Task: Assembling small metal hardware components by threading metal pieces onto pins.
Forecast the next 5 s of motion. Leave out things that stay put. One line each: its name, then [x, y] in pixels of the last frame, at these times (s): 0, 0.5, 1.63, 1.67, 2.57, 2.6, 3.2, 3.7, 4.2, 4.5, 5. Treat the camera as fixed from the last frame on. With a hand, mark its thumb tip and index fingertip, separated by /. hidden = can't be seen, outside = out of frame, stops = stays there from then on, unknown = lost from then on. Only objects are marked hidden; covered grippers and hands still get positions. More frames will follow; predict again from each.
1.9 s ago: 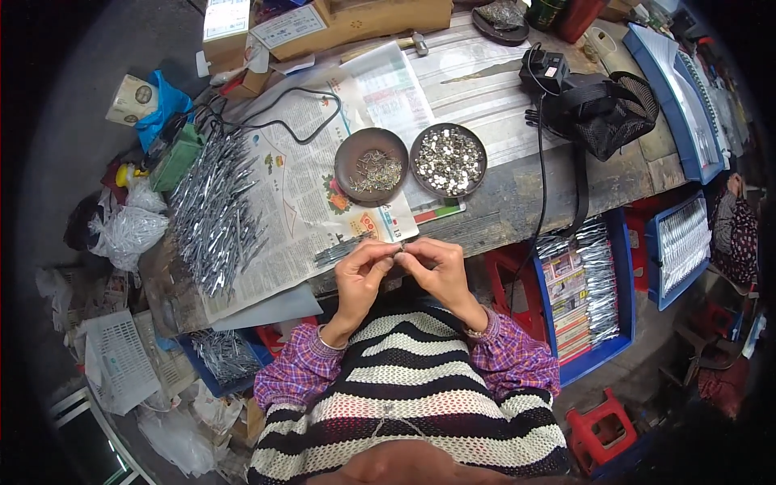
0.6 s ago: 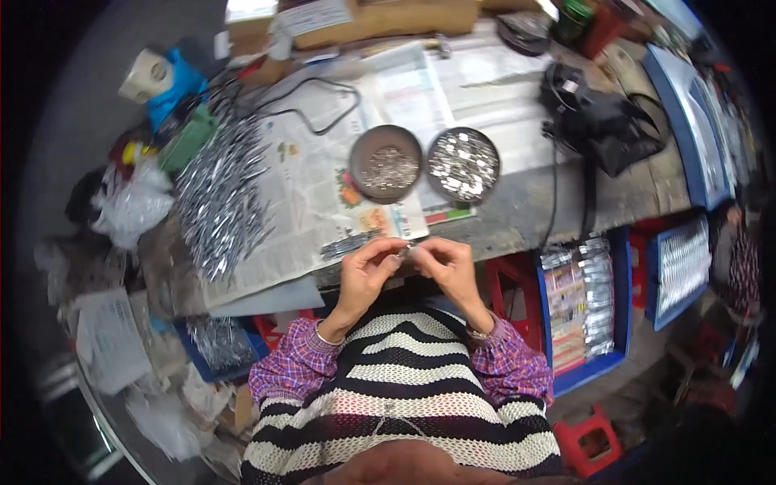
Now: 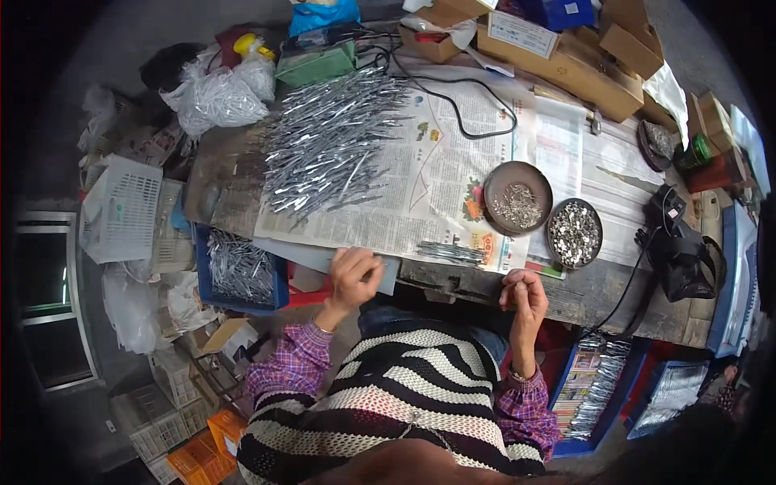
slim silver metal pin: [375, 263] [358, 252] hidden hidden hidden hidden hidden hidden hidden hidden hidden
slim silver metal pin: hidden hidden [362, 200] [361, 200] [497, 275] [499, 276] [516, 285] [512, 284] [503, 279] stops
left hand: [369, 263]/[366, 264] [364, 255]/[361, 255] [354, 207]/[358, 200] [353, 206]/[357, 200] [485, 246]/[491, 240] [486, 236]/[494, 228] [508, 212]/[510, 208] [498, 205]/[501, 203] [497, 257]/[501, 254] [495, 264]/[501, 260] [493, 263]/[502, 260]
right hand: [521, 282]/[512, 279] [515, 282]/[506, 283] [508, 292]/[501, 288] [508, 291]/[500, 287] [487, 287]/[482, 279] [491, 287]/[485, 279] [517, 289]/[509, 273] [512, 288]/[505, 274] [503, 289]/[498, 269] [498, 291]/[493, 271] [493, 292]/[490, 272]

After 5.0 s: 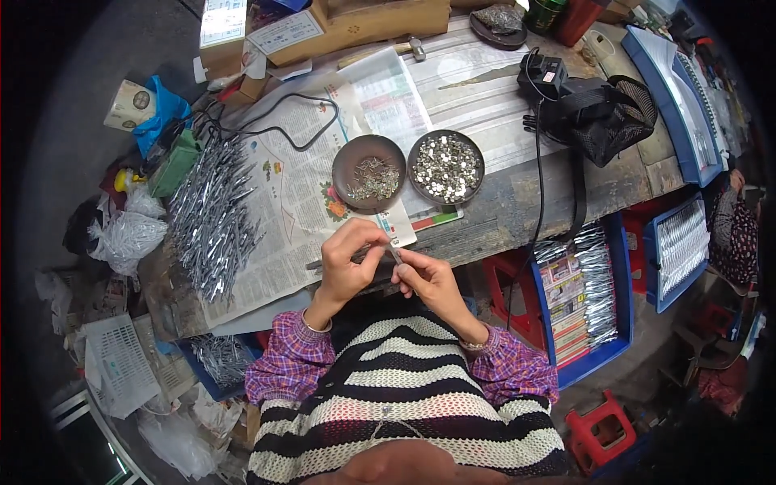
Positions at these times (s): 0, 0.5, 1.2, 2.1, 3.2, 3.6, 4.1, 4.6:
slim silver metal pin: [396, 256] [394, 256] [389, 256] [371, 253] [379, 250] [387, 254] [390, 254] [396, 258]
left hand: [378, 246]/[381, 239] [379, 248]/[378, 240] [377, 250]/[380, 246] [367, 249]/[371, 249] [381, 254]/[380, 242] [384, 263]/[386, 249] [385, 266]/[390, 252] [390, 265]/[394, 253]
right hand: [400, 268]/[390, 251] [398, 268]/[388, 251] [400, 271]/[393, 253] [480, 203]/[471, 184] [429, 236]/[426, 230] [398, 259]/[400, 246] [399, 254]/[405, 240] [405, 253]/[405, 250]

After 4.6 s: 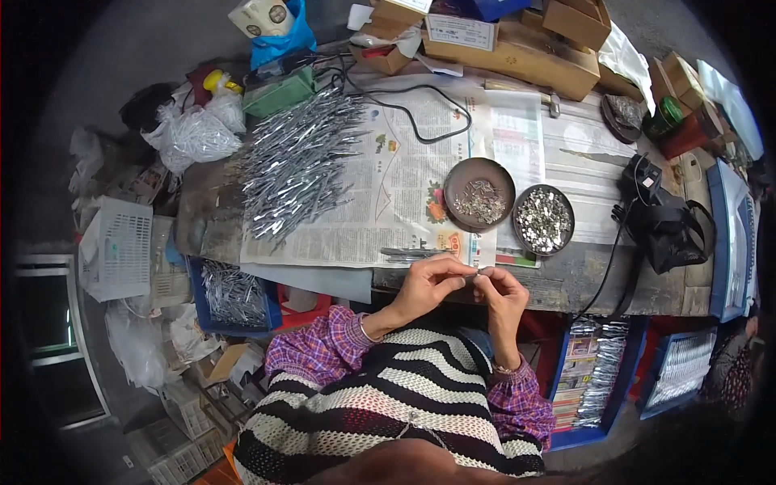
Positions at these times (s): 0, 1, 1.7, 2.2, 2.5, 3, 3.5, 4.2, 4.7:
slim silver metal pin: [470, 278] [465, 275] [462, 277] [462, 274] [463, 275] [465, 276] [448, 274] [314, 278] [421, 245]
left hand: [462, 282]/[472, 272] [456, 280]/[465, 270] [455, 280]/[466, 269] [455, 279]/[465, 270] [455, 280]/[465, 271] [455, 281]/[466, 272] [437, 279]/[446, 271] [317, 278]/[315, 277] [414, 241]/[413, 240]

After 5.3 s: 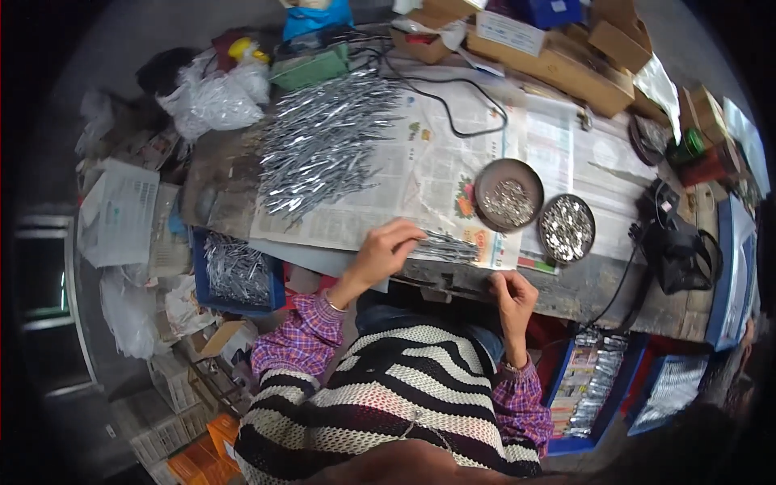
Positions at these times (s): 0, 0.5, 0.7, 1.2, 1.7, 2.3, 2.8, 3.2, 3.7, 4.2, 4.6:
slim silver metal pin: hidden [296, 220] [297, 221] [458, 290] [490, 272] [499, 278] [501, 273] [501, 274] [498, 274] [498, 275] [498, 281]
left hand: [412, 243]/[419, 235] [288, 232]/[287, 225] [288, 230]/[287, 226] [423, 260]/[441, 257] [509, 214]/[521, 201] [498, 200]/[499, 196] [493, 238]/[494, 235] [493, 198]/[495, 197] [486, 203]/[490, 194] [487, 201]/[490, 197] [491, 260]/[496, 254]
right hand: [495, 275]/[494, 278] [501, 275]/[497, 280] [504, 278]/[500, 281] [467, 281]/[443, 278] [493, 292]/[484, 274] [503, 290]/[496, 271] [501, 285]/[501, 264] [500, 286]/[499, 265] [498, 286]/[497, 265] [498, 286]/[497, 265] [498, 286]/[488, 268]

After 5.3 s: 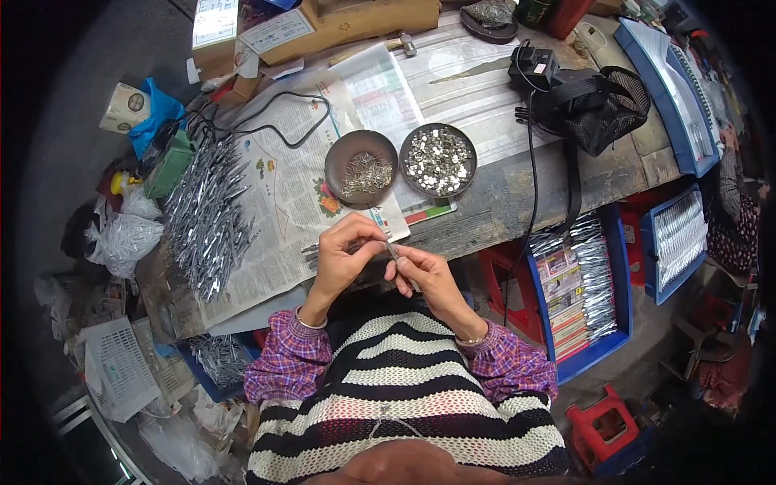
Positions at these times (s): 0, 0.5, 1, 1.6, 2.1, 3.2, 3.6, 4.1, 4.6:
slim silver metal pin: [396, 256] [396, 257] [393, 258] [388, 254] [362, 255] [383, 244] stops
left hand: [380, 245]/[381, 237] [380, 250]/[381, 242] [376, 247]/[377, 240] [378, 248]/[370, 240] [358, 247]/[361, 242] [376, 250]/[379, 236] [377, 255]/[381, 241] [380, 257]/[385, 246] [377, 253]/[382, 241]
right hand: [399, 261]/[385, 247] [398, 262]/[384, 248] [396, 264]/[382, 249] [399, 270]/[390, 246] [450, 220]/[447, 204] [393, 249]/[393, 246] stops

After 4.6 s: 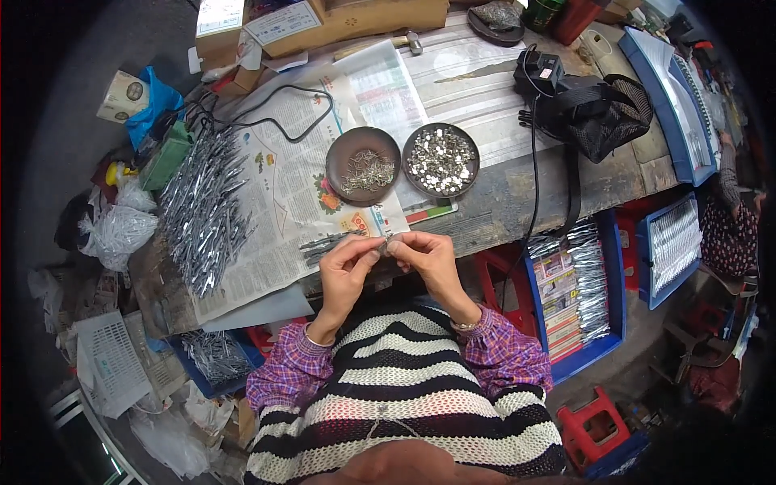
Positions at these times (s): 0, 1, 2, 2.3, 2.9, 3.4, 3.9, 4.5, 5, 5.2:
slim silver metal pin: [383, 247] [387, 245] [379, 250] [378, 249] [305, 290] [262, 315] [354, 236] hidden hidden hidden
slim silver metal pin: hidden hidden hidden hidden hidden hidden hidden [235, 235] [313, 263] [374, 252]
left hand: [376, 253]/[381, 241] [376, 255]/[379, 242] [375, 255]/[379, 243] [373, 257]/[377, 245] [272, 307]/[269, 309] [267, 309]/[263, 310] [346, 238]/[344, 235] [239, 253]/[235, 255] [316, 268]/[313, 263] [370, 270]/[366, 262]
right hand: [392, 246]/[388, 246] [395, 241]/[388, 244] [391, 246]/[391, 237] [385, 249]/[389, 246] [402, 243]/[403, 246] [399, 243]/[400, 244] [397, 247]/[399, 246] [398, 244]/[400, 244] [385, 257]/[380, 243] [383, 260]/[376, 248]

